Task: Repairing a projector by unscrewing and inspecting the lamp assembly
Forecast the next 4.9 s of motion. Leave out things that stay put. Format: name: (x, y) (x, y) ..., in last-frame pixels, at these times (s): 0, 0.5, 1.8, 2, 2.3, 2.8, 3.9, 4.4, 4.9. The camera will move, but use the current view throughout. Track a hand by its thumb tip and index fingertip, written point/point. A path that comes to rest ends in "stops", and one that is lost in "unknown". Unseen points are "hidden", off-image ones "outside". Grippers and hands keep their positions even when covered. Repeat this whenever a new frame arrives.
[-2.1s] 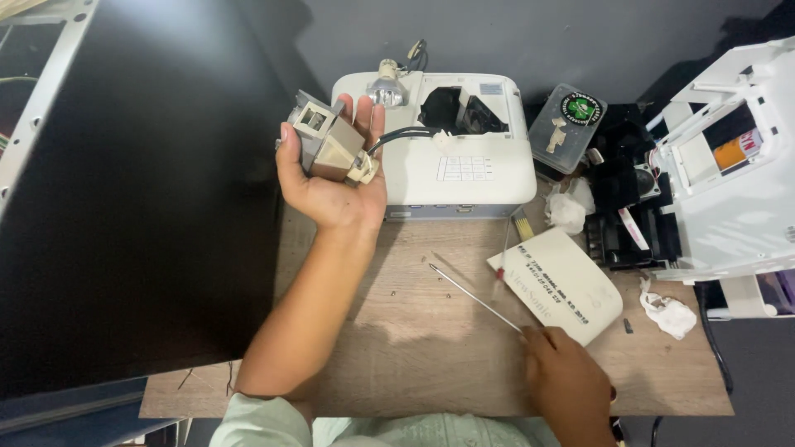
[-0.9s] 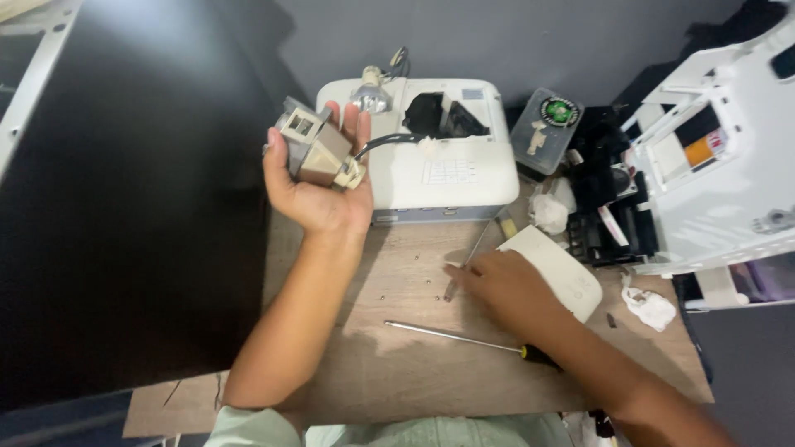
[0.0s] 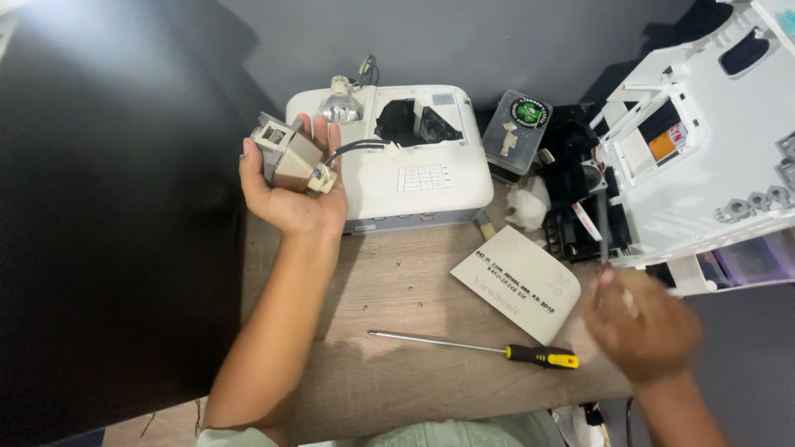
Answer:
small screwdriver with clear red handle: (604, 248) (609, 210) (572, 224) stops
white projector lamp cover with lettering: (517, 282) (517, 282) (517, 282) (517, 282) (516, 271) (526, 259) (541, 133) stops
projector lamp with brass shield and cable: (298, 165) (306, 165) (305, 160) (307, 160) (306, 161) (308, 162) (311, 161) (310, 160) (317, 156)
grey lamp front housing: (271, 138) (281, 140) (281, 136) (282, 135) (282, 137) (285, 135) (287, 136) (290, 133) (299, 126)
left hand: (247, 143)/(277, 126) (261, 148)/(288, 129) (258, 140)/(290, 125) (260, 140)/(290, 124) (259, 139)/(289, 124) (261, 140)/(294, 125) (265, 137)/(294, 122) (266, 136)/(298, 123) (274, 125)/(311, 114)
right hand: (596, 285)/(604, 305) (619, 225)/(617, 243) (511, 361)/(521, 328) (502, 351)/(517, 313) (503, 317)/(531, 247) (519, 310)/(545, 236) (522, 131)/(561, 111) unknown

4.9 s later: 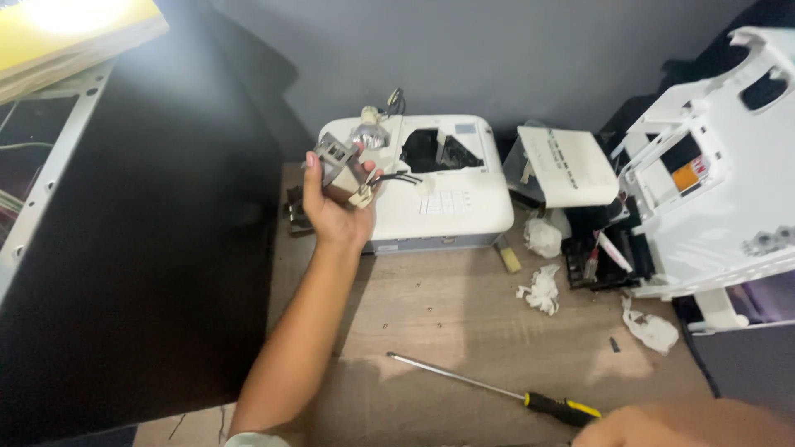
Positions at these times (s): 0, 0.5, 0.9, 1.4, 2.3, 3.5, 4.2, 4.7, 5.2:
projector lamp with brass shield and cable: (347, 181) (361, 166) (363, 162) (365, 160) (401, 170) (433, 195) (441, 204) stops
grey lamp front housing: (332, 154) (344, 146) (346, 142) (346, 141) (381, 147) (404, 192) (412, 195) (418, 194) (421, 193)
left hand: (310, 153)/(344, 143) (324, 167)/(357, 138) (329, 167)/(348, 140) (332, 159)/(346, 141) (374, 159)/(381, 144) (418, 178)/(416, 187) (430, 187)/(420, 194) (429, 188)/(416, 194) (431, 196)/(414, 197)
right hand: outside (532, 434)/(534, 397) (597, 408)/(596, 386) (767, 347)/(723, 315) (443, 212)/(444, 182) (416, 217)/(435, 170) (414, 222)/(443, 172) (411, 226)/(444, 162) (417, 222)/(443, 165)

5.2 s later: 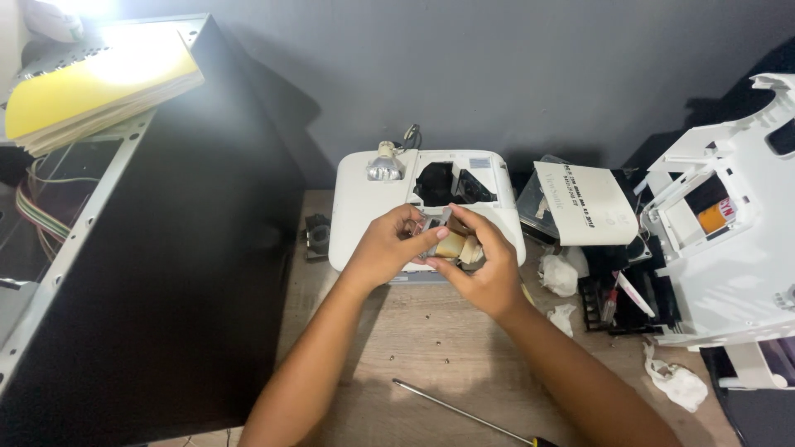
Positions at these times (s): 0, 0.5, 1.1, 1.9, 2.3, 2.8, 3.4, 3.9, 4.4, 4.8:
projector lamp with brass shield and cable: (456, 245) (457, 242) (453, 235) (448, 230) (445, 228) (443, 227) (443, 228) (443, 231) (458, 244) (459, 243)
grey lamp front housing: (432, 230) (430, 231) (427, 228) (424, 221) (421, 214) (418, 215) (419, 215) (417, 218) (435, 230) (437, 229)
left hand: (442, 233)/(426, 233) (442, 234)/(426, 232) (435, 226)/(427, 223) (433, 235)/(431, 204) (426, 224)/(427, 199) (423, 216)/(428, 208) (425, 218)/(429, 208) (423, 223)/(427, 205) (442, 260)/(439, 214) (443, 261)/(440, 214)
right hand: (426, 259)/(453, 204) (431, 258)/(454, 208) (431, 260)/(459, 201) (445, 252)/(456, 211) (440, 263)/(459, 211) (447, 250)/(457, 218) (445, 249)/(458, 220) (437, 260)/(456, 214) (447, 242)/(458, 210) (445, 247)/(459, 215)

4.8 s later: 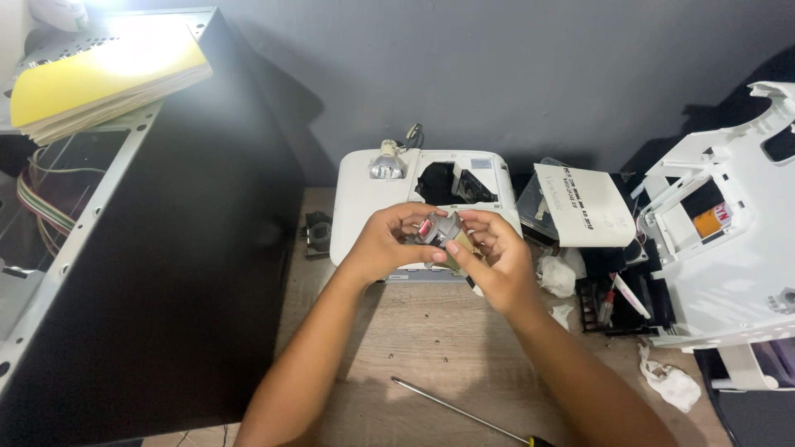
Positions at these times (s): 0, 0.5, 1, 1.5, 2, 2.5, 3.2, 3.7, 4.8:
projector lamp with brass shield and cable: (462, 243) (470, 244) (470, 246) (474, 233) (485, 229) (492, 220) (498, 233) (486, 248) (472, 234)
grey lamp front housing: (440, 230) (440, 235) (441, 236) (442, 228) (444, 226) (428, 217) (441, 253) (446, 261) (427, 239)
left hand: (446, 261)/(443, 214) (446, 274)/(444, 219) (446, 274)/(443, 219) (456, 256)/(445, 211) (462, 242)/(444, 208) (450, 234)/(431, 202) (490, 272)/(460, 223) (485, 277)/(469, 224) (465, 255)/(450, 211)
right hand: (448, 248)/(462, 216) (443, 263)/(468, 217) (443, 260)/(462, 217) (454, 241)/(466, 208) (472, 228)/(473, 204) (505, 216)/(495, 196) (521, 201)/(487, 207) (504, 217)/(473, 220) (501, 228)/(475, 206)

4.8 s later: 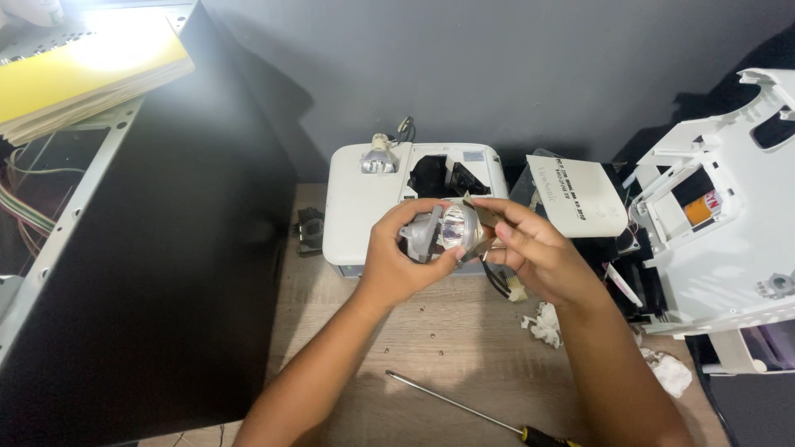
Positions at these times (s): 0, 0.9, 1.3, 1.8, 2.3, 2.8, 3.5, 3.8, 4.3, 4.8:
projector lamp with brass shield and cable: (468, 228) (450, 219) (452, 221) (461, 230) (467, 228) (469, 228) (474, 240) stops
grey lamp front housing: (424, 235) (410, 236) (416, 244) (420, 239) (418, 229) (419, 233) (430, 251) (430, 252) (429, 249) (426, 243)
left hand: (462, 251)/(446, 206) (423, 213)/(433, 210) (423, 214)/(439, 219) (439, 221)/(448, 219) (455, 239)/(445, 207) (454, 246)/(448, 199) (460, 269)/(465, 214) (462, 271)/(467, 217) (467, 267)/(461, 215) (468, 257)/(453, 208)
right hand: (498, 222)/(471, 200) (490, 239)/(482, 196) (490, 233)/(482, 206) (497, 238)/(486, 217) (491, 242)/(496, 226) (501, 239)/(503, 223) (506, 259)/(491, 234) (507, 266)/(495, 240) (482, 264)/(495, 241) (496, 258)/(476, 207)

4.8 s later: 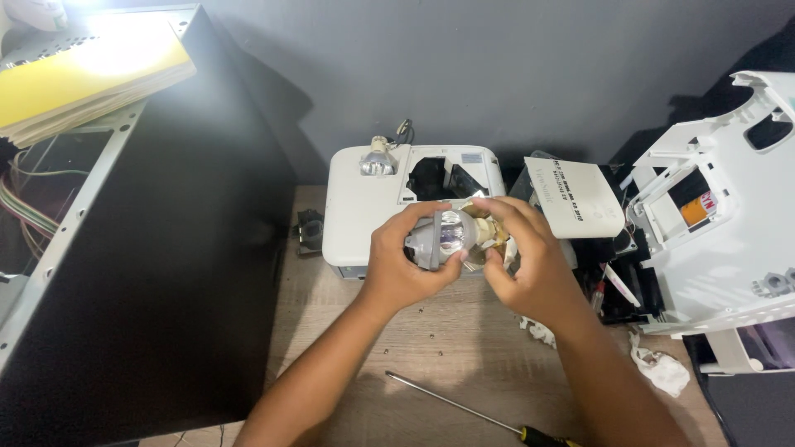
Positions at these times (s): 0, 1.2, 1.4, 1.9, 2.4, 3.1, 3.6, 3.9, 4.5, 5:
projector lamp with brass shield and cable: (468, 236) (466, 229) (467, 228) (467, 233) (464, 281) (470, 326) (475, 319) (472, 310) stops
grey lamp front housing: (424, 242) (416, 231) (414, 235) (415, 238) (357, 203) (357, 207) (357, 209) (355, 206) (333, 199) (338, 199)
left hand: (465, 255)/(450, 207) (454, 238)/(445, 198) (457, 248)/(446, 201) (382, 220)/(446, 201) (319, 175)/(368, 174) (295, 178)/(369, 177) (292, 181)/(371, 182) (296, 177)/(371, 181) (277, 185)/(326, 176) (286, 186)/(332, 175)
right hand: (493, 256)/(473, 206) (481, 254)/(486, 214) (484, 250)/(491, 213) (489, 249)/(500, 212) (480, 303)/(480, 265) (487, 338)/(481, 310) (497, 332)/(490, 303) (500, 324)/(495, 299) (404, 156)/(371, 146) (388, 150)/(375, 139)

